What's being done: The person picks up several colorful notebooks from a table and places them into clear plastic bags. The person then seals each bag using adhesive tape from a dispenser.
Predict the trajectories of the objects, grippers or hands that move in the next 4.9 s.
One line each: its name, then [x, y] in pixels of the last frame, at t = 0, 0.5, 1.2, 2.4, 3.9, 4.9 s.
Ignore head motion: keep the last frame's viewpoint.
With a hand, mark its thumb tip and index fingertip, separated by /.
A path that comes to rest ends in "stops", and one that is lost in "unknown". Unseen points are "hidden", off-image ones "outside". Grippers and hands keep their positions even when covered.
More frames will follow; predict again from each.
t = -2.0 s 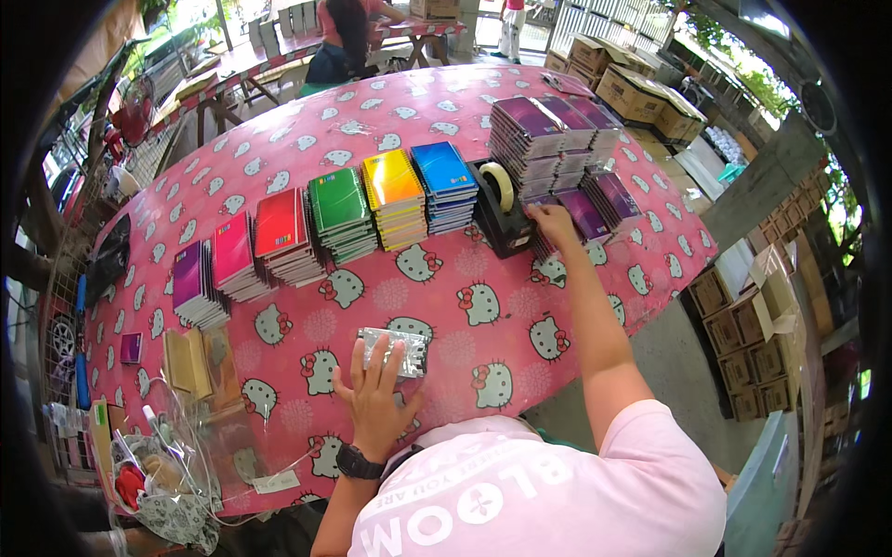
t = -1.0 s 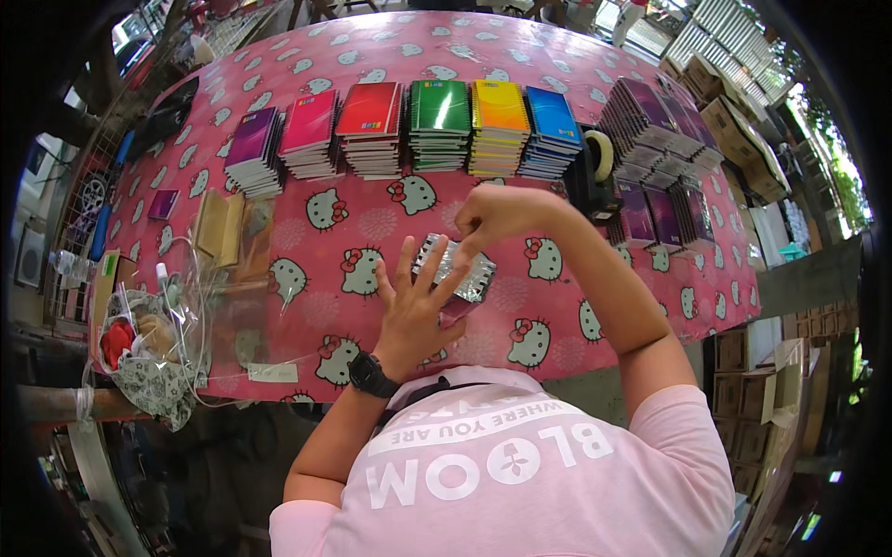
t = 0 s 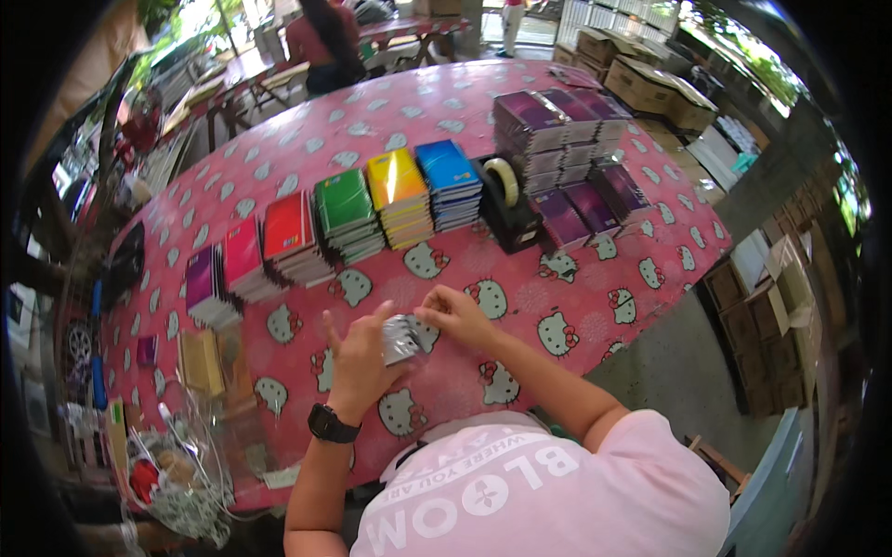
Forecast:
plastic-wrapped notebook bundle with purple cover: [401, 341] [579, 207] [595, 197] stops
clear plastic wrapping sheet: [237, 432] [237, 432] [232, 438] [320, 335] [360, 375] [374, 383]
left hand: [413, 368]/[389, 304] [393, 312]/[362, 279] [245, 421]/[240, 420] [267, 364]/[241, 349] [367, 375]/[342, 346] [187, 302]/[176, 299]
right hand: [419, 325]/[418, 300] [576, 232]/[607, 200] [468, 260]/[459, 255] [388, 281]/[382, 270] [404, 375]/[379, 347] [339, 334]/[330, 322]

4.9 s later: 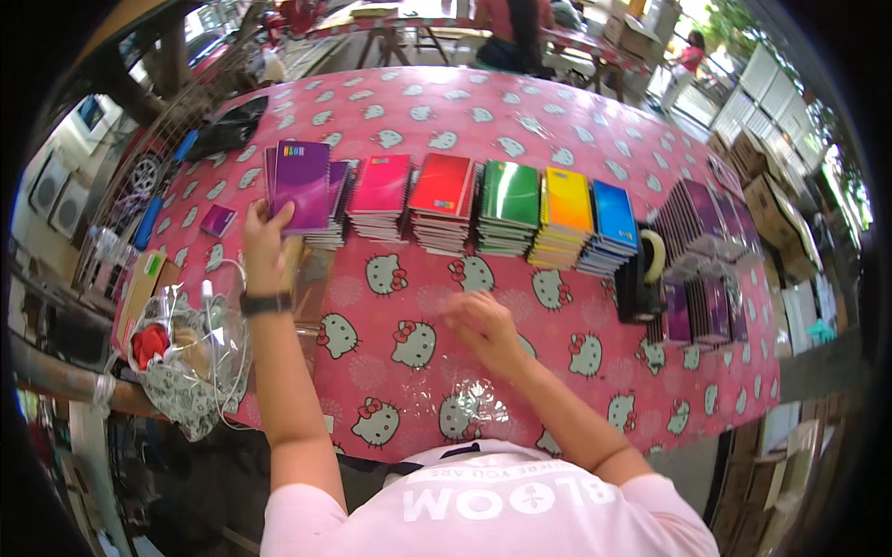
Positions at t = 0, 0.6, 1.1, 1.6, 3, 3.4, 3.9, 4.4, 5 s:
purple spiral notebooks: [300, 185] [430, 336] [441, 352] [438, 351] [419, 348] [415, 345] stops
pink spiral notebook: [381, 184] [381, 184] [383, 174] [371, 161] [450, 357] [433, 348] [426, 344] stops
red spiral notebook: [442, 184] [442, 184] [442, 184] [442, 184] [454, 218] [462, 346] [459, 357] stops
left hand: [291, 204]/[278, 194] [397, 335]/[415, 323] [434, 357]/[429, 346] [431, 357]/[426, 342] [439, 357]/[430, 346] [409, 338]/[430, 340] [437, 356]/[425, 345] stops
right hand: [450, 323]/[446, 307] [434, 326]/[435, 281] [357, 217]/[345, 200] [380, 166]/[387, 136] [473, 211]/[459, 196] [469, 315]/[446, 291] [484, 345]/[495, 336] [437, 223]/[437, 191] [496, 225]/[494, 198]

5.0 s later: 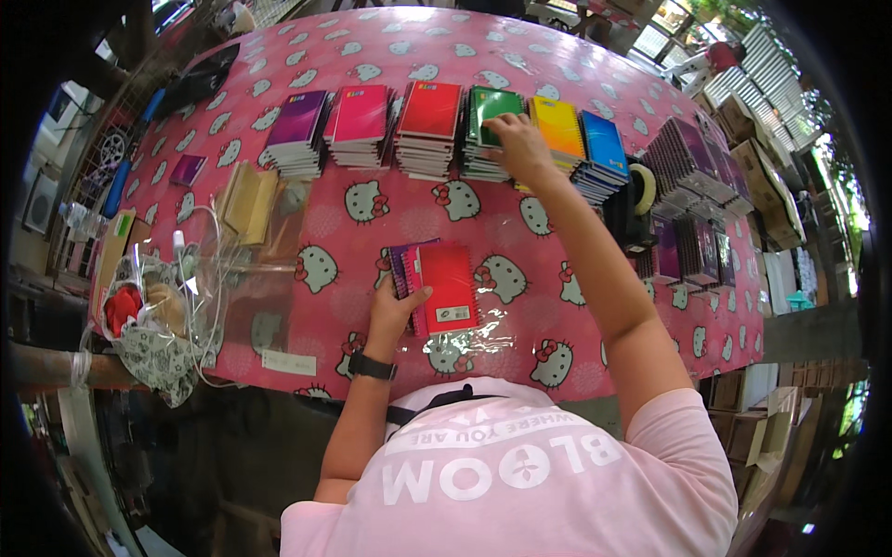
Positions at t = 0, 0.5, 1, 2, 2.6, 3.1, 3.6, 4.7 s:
purple spiral notebooks: [399, 267] [404, 268] [396, 270] [399, 257] [408, 254] [411, 252] [411, 252] [451, 261]
red spiral notebook: [447, 287] [451, 287] [449, 308] [459, 256] hidden hidden hidden hidden
red spiral notebook: [429, 110] [431, 109] [456, 263] [442, 298] [411, 283] [408, 277] [413, 279] hidden
green spiral notebook: [493, 113] [493, 113] [493, 113] [498, 124] [460, 298] [428, 294] [428, 297] hidden
yellow spiral notebook: [557, 125] [557, 125] [557, 125] hidden [560, 125] [472, 296] [461, 302] hidden
blue spiral notebook: [604, 142] [604, 142] [604, 142] [604, 142] [604, 142] [604, 142] [610, 143] [461, 308]
left hand: [429, 286]/[418, 272] [429, 285]/[418, 276] [392, 270]/[400, 257] [407, 269]/[404, 259] [436, 292]/[414, 266] [443, 282]/[392, 250] [448, 293]/[391, 256] [452, 315]/[429, 255]
right hand: [487, 151]/[486, 124] [436, 129]/[437, 124] [482, 280]/[502, 248] [525, 114]/[517, 99] [560, 155]/[564, 139] [468, 254]/[461, 245] [626, 170]/[623, 156] [457, 321]/[475, 249]

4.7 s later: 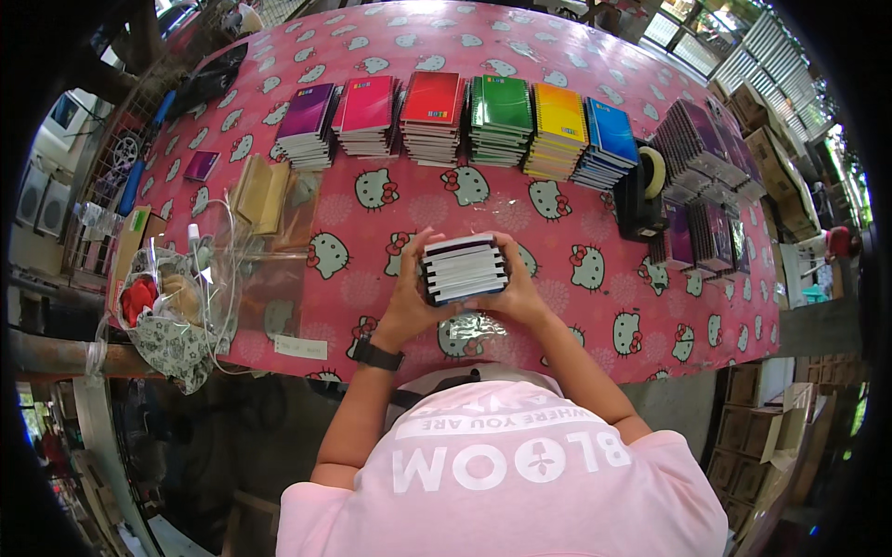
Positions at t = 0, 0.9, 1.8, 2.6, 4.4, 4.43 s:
clear plastic wrapping sheet: [467, 302] [467, 302] [476, 291] [467, 262] [419, 269] [420, 269]
blue spiral notebook: [467, 291] [464, 286] [452, 259] [454, 259] [448, 254] [449, 254]
left hand: [459, 300]/[434, 240] [465, 293]/[442, 253] [439, 260]/[418, 237] [475, 270]/[425, 231] [365, 264]/[342, 254] [367, 265]/[346, 257]
right hand: [464, 306]/[481, 234] [499, 284]/[518, 240] [519, 287]/[522, 272] [467, 205]/[465, 198] [456, 260]/[460, 216] [456, 259]/[461, 216]

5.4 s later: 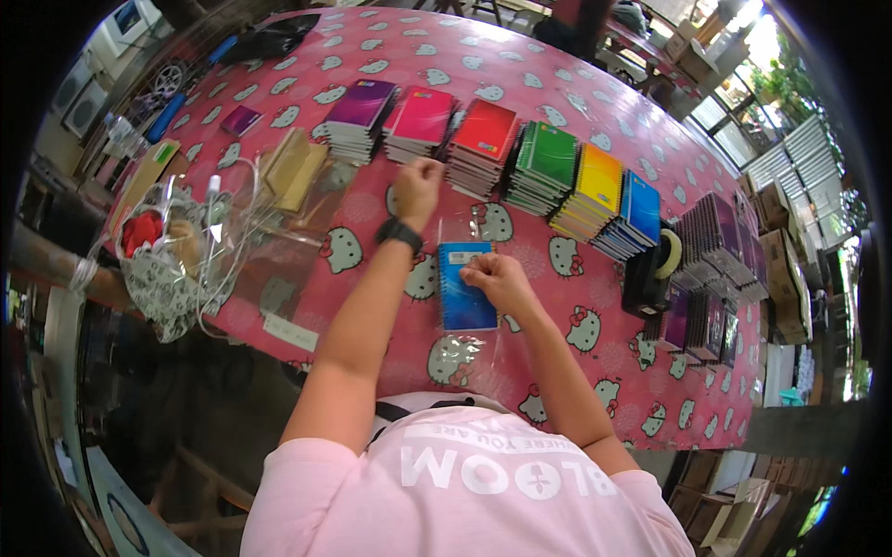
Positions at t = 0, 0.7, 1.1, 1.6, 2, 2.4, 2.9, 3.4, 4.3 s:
clear plastic wrapping sheet: [460, 283] [468, 295] [467, 295] [465, 290] [474, 288] [472, 290] [471, 287] [473, 289] [476, 300]
blue spiral notebook: [467, 285] [470, 292] [467, 292] [465, 287] [474, 285] [472, 286] [472, 283] [473, 285] [474, 324]
left hand: [441, 174]/[436, 172] [455, 303]/[454, 252] [463, 304]/[469, 259] [460, 304]/[468, 253] [468, 302]/[476, 252] [466, 304]/[476, 253] [469, 305]/[476, 249] [430, 324]/[441, 273] [473, 340]/[456, 269]
right hand: [464, 272]/[469, 277] [477, 320]/[482, 258] [457, 320]/[477, 244] [512, 310]/[541, 256] [664, 287]/[673, 282] [616, 309]/[619, 308] [484, 278]/[510, 265] [508, 327]/[503, 282] [475, 339]/[505, 274]

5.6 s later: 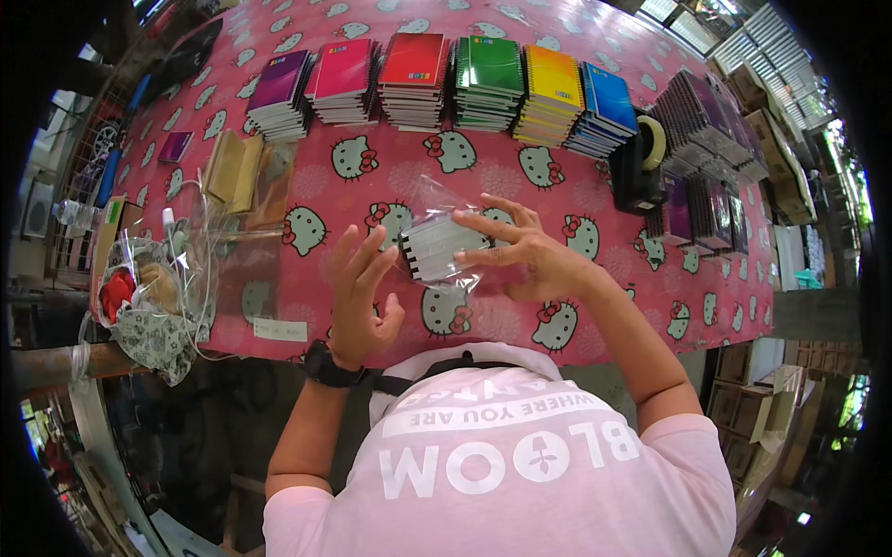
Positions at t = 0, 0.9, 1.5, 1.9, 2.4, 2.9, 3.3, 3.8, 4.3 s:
left hand: [387, 294]/[398, 248] [357, 212]/[365, 216] [408, 274]/[460, 249] [396, 280]/[455, 252] [392, 282]/[454, 252] [397, 279]/[460, 252] [439, 279]/[450, 258] [434, 245]/[431, 221] [442, 267]/[419, 224]
right hand: [503, 295]/[458, 269] [508, 295]/[455, 265] [498, 307]/[447, 278] [648, 180]/[652, 171] [642, 209]/[636, 217] [445, 242]/[477, 225] [489, 278]/[488, 256] [455, 241]/[449, 216] [458, 275]/[461, 247]

